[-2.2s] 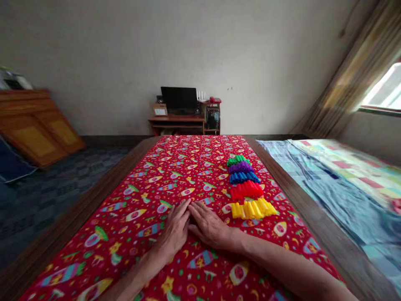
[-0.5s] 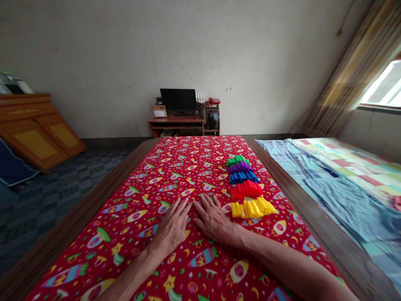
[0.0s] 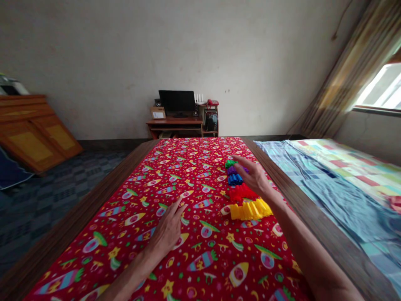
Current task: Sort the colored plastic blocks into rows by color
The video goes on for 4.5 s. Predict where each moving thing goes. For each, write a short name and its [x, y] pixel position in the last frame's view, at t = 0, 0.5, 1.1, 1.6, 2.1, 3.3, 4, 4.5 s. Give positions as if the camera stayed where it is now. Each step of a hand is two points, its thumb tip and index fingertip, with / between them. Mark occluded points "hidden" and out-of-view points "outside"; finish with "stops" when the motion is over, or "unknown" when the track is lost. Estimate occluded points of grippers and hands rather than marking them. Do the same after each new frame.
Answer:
left hand: [176, 215]/[187, 205] [248, 241]/[250, 199] [236, 200]/[241, 190] [179, 186]/[180, 176] [194, 175]/[194, 172] [171, 196]/[172, 187] [178, 206]/[184, 198] [146, 192]/[139, 181]
right hand: [236, 167]/[230, 158] [255, 154]/[245, 154] [226, 155]/[217, 161] [219, 153]/[213, 161] [225, 177]/[222, 176] [182, 195]/[174, 179] [212, 199]/[205, 195] [189, 162]/[189, 164]

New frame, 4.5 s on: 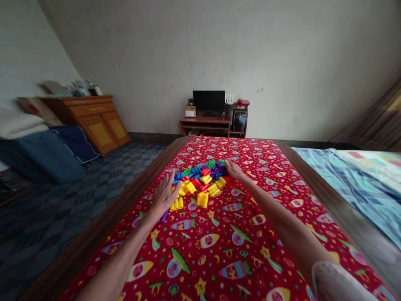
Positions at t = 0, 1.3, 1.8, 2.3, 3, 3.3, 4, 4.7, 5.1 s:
left hand: [181, 183]/[175, 171] [185, 183]/[179, 165] [192, 179]/[193, 173] [179, 208]/[175, 188] [183, 174]/[181, 164] unknown
right hand: [221, 160]/[220, 162] [200, 199]/[195, 182] [197, 188]/[194, 175] [194, 174]/[195, 169] [198, 194]/[191, 184] [224, 179]/[220, 177] [227, 177]/[222, 179] [235, 170]/[225, 173] [247, 166]/[234, 168]

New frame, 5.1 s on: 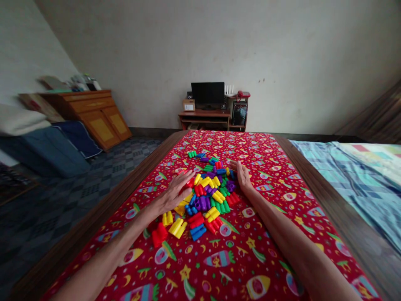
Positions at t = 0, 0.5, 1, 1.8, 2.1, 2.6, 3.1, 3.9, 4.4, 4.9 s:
yellow plastic block: hidden hidden hidden hidden hidden hidden hidden [228, 178] [257, 154] [257, 160]
left hand: [191, 191]/[195, 176] [202, 208]/[200, 183] [196, 153]/[194, 149] [194, 158]/[198, 158] [197, 169]/[204, 171] [218, 203]/[226, 188] [221, 213]/[230, 199] [212, 180]/[216, 179] [211, 182]/[215, 183] [211, 182]/[215, 183]
right hand: [239, 160]/[227, 162] [237, 161]/[226, 163] [245, 158]/[234, 161] [245, 155]/[233, 161] [233, 162]/[225, 168] [229, 166]/[231, 174] [233, 179]/[239, 186] [228, 183]/[224, 179] [259, 161]/[254, 154] [261, 161]/[258, 158]

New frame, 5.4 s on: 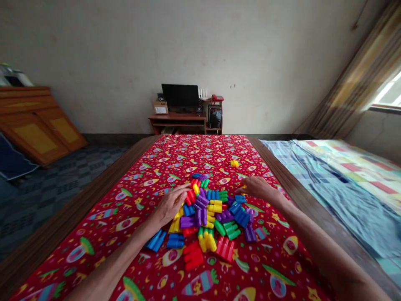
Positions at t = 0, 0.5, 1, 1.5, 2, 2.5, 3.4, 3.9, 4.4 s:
yellow plastic block: [243, 187] [242, 171] [240, 164] stops
yellow plastic block: [196, 190] [196, 190] [196, 190] [196, 190] [196, 190] [204, 184] [228, 175] [233, 169] [246, 164]
left hand: [186, 193]/[192, 193] [187, 193]/[192, 193] [186, 194]/[191, 194] [187, 193]/[192, 193] [187, 193]/[192, 194] [187, 192]/[193, 191] [195, 198]/[195, 196] stops
right hand: [239, 191]/[243, 187] [241, 175]/[241, 173] [243, 166]/[240, 164] [242, 167]/[241, 169] [222, 165]/[219, 164] [203, 179]/[198, 177] [225, 170]/[226, 173] [233, 171]/[232, 169] [246, 166]/[242, 161]

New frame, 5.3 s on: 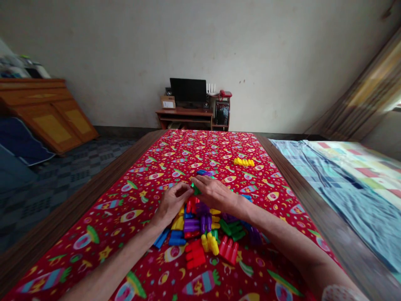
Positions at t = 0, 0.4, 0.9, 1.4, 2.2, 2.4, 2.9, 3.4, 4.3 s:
green plastic block: [195, 189] [242, 157] [257, 163] [239, 161] [234, 169] stops
green plastic block: [210, 180] [210, 180] [210, 180] [210, 180] [210, 180] [210, 180] [209, 179] [233, 165] [247, 178]
right hand: [195, 192]/[192, 189] [241, 161]/[237, 158] [258, 165]/[254, 165] [238, 166]/[236, 164] [234, 172]/[231, 169] [236, 175]/[231, 170] [211, 182]/[211, 178] [232, 167]/[232, 161] [249, 183]/[246, 176]

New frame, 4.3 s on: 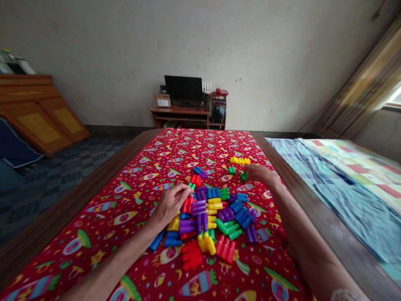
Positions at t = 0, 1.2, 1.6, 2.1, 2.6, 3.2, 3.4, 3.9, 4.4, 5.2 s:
green plastic block: [224, 194] [245, 175] [253, 173] [248, 171] [249, 173] [249, 173] [249, 173] hidden hidden hidden
green plastic block: [192, 186] [191, 186] [192, 186] [192, 187] [189, 186] [183, 186] [192, 187] [229, 163] [244, 168] [249, 172]
yellow plastic block: hidden hidden hidden hidden hidden [177, 191] [184, 192] [184, 195] [184, 195] [183, 190]
blue plastic block: [157, 241] [157, 241] [157, 241] [157, 241] [157, 241] [150, 232] [155, 238] [156, 240] [156, 240] hidden
left hand: [191, 190]/[192, 195] [192, 190]/[192, 195] [192, 190]/[192, 195] [191, 190]/[192, 195] [191, 192]/[193, 191] [185, 190]/[185, 185] [191, 193]/[194, 183] [191, 195]/[193, 193] [192, 194]/[193, 189] [195, 188]/[191, 181]
right hand: [245, 182]/[242, 175] [246, 173]/[237, 175] [252, 171]/[245, 166] [252, 174]/[243, 171] [207, 197]/[198, 192] [203, 187]/[203, 189] [197, 187]/[193, 180] [230, 162]/[228, 160] [241, 161]/[238, 164] [191, 200]/[185, 193]

